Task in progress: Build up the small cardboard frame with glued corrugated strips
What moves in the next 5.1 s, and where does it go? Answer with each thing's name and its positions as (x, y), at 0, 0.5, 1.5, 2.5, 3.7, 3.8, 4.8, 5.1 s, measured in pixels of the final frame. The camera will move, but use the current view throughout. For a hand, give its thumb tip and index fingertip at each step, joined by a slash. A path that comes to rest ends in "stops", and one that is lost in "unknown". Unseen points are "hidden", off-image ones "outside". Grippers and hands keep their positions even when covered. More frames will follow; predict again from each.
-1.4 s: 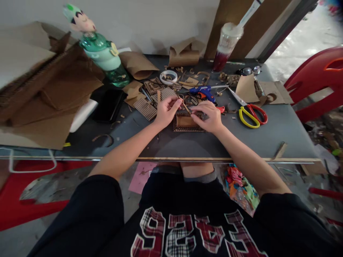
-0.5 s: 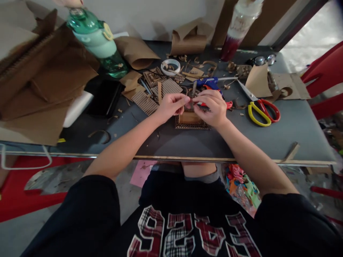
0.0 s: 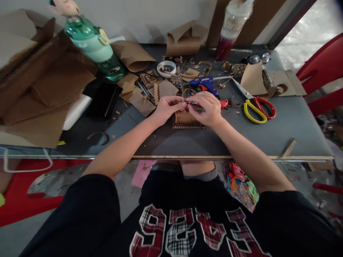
left hand: (188, 104)/(186, 104) (189, 102)/(184, 103) (188, 104)/(184, 106) (189, 110)/(184, 111) (186, 107)/(184, 105) (186, 107)/(184, 106) (184, 111)/(181, 112) (185, 112)/(182, 113)
right hand: (190, 104)/(185, 101) (188, 104)/(184, 103) (188, 104)/(184, 102) (192, 108)/(189, 109) (189, 105)/(188, 107) (189, 106)/(188, 108) (188, 110)/(188, 112) (190, 112)/(190, 113)

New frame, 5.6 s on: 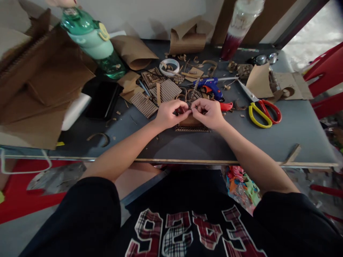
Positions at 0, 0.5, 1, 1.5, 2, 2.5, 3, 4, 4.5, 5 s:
thin corrugated cardboard strip: (193, 96) (191, 98) (191, 96) (189, 87) (196, 100) (190, 92) (193, 92) (192, 93) (194, 88) (187, 97)
left hand: (191, 112)/(187, 112) (186, 106)/(186, 105) (187, 104)/(186, 103) (188, 108)/(189, 105) (186, 106)/(186, 105) (184, 106)/(183, 106) (187, 107)/(187, 105) (182, 108)/(182, 106) (188, 106)/(186, 99) (185, 104)/(187, 101)
right hand: (193, 112)/(192, 112) (195, 104)/(194, 97) (191, 107)/(190, 100) (192, 105)/(191, 106) (189, 109)/(187, 110) (186, 108)/(186, 109) (191, 106)/(190, 109) stops

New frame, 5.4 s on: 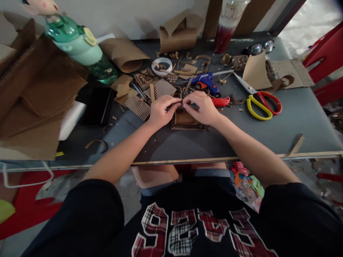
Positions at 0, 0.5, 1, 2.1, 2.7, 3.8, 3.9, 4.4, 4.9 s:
thin corrugated cardboard strip: (186, 90) (189, 93) (182, 87) (188, 90) (186, 92) (177, 89) (177, 88) (186, 100) (183, 94)
left hand: (181, 104)/(182, 101) (182, 105)/(183, 103) (181, 102)/(182, 99) (181, 104)/(181, 103) (183, 106)/(181, 104) (176, 96)/(175, 96) (175, 96)/(173, 95) (178, 99)/(174, 100) (179, 99)/(176, 90)
right hand: (184, 105)/(184, 108) (187, 107)/(187, 110) (186, 103)/(183, 101) (185, 104)/(183, 106) (187, 107)/(186, 107) (185, 103)/(186, 105) (187, 101)/(187, 97) (192, 98)/(187, 87) (191, 99)/(189, 94)

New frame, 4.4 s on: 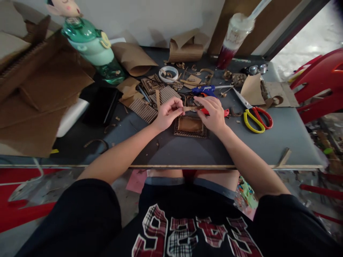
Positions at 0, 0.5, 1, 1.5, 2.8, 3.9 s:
thin corrugated cardboard strip: (191, 109) (189, 103) (186, 105) (183, 107) (185, 104) (188, 105)
left hand: (186, 108)/(181, 108) (186, 108)/(182, 99) (185, 106)/(181, 103) (187, 108)/(182, 97) (192, 113)/(191, 112) (192, 114)/(191, 112)
right hand: (197, 108)/(193, 97) (196, 109)/(193, 104) (193, 114)/(191, 109) (189, 115)/(189, 115) (194, 111)/(192, 115) (193, 113)/(191, 115)

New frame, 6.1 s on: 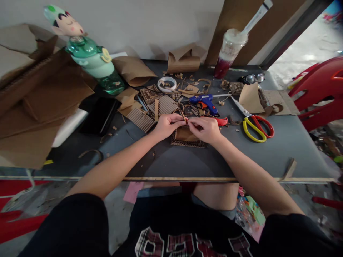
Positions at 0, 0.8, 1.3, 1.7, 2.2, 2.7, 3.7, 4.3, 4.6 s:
left hand: (188, 123)/(188, 120) (177, 120)/(185, 113) (186, 124)/(185, 122) (183, 121)/(184, 120) (185, 125)/(183, 122) (187, 123)/(184, 122) (189, 125)/(184, 118) (186, 126)/(184, 120) (188, 123)/(187, 118)
right hand: (190, 122)/(187, 123) (192, 120)/(187, 119) (187, 124)/(187, 116) (188, 119)/(186, 120) (187, 121)/(186, 122) (188, 121)/(187, 124) (188, 121)/(185, 122) (186, 124)/(187, 126) (189, 125)/(191, 123)

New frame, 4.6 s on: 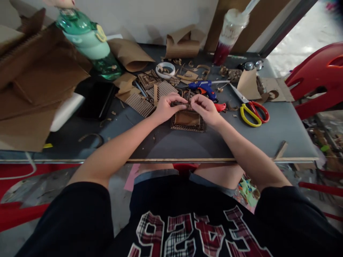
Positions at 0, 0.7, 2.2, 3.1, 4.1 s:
thin corrugated cardboard strip: (189, 101) (189, 97) (187, 101) (199, 85) (187, 98)
left hand: (188, 107)/(187, 102) (191, 112)/(188, 98) (184, 101)/(184, 97) (181, 96)/(179, 93) (190, 107)/(186, 105)
right hand: (190, 106)/(191, 106) (190, 104)/(188, 104) (188, 104)/(188, 106) (206, 90)/(205, 91) (190, 105)/(189, 104)

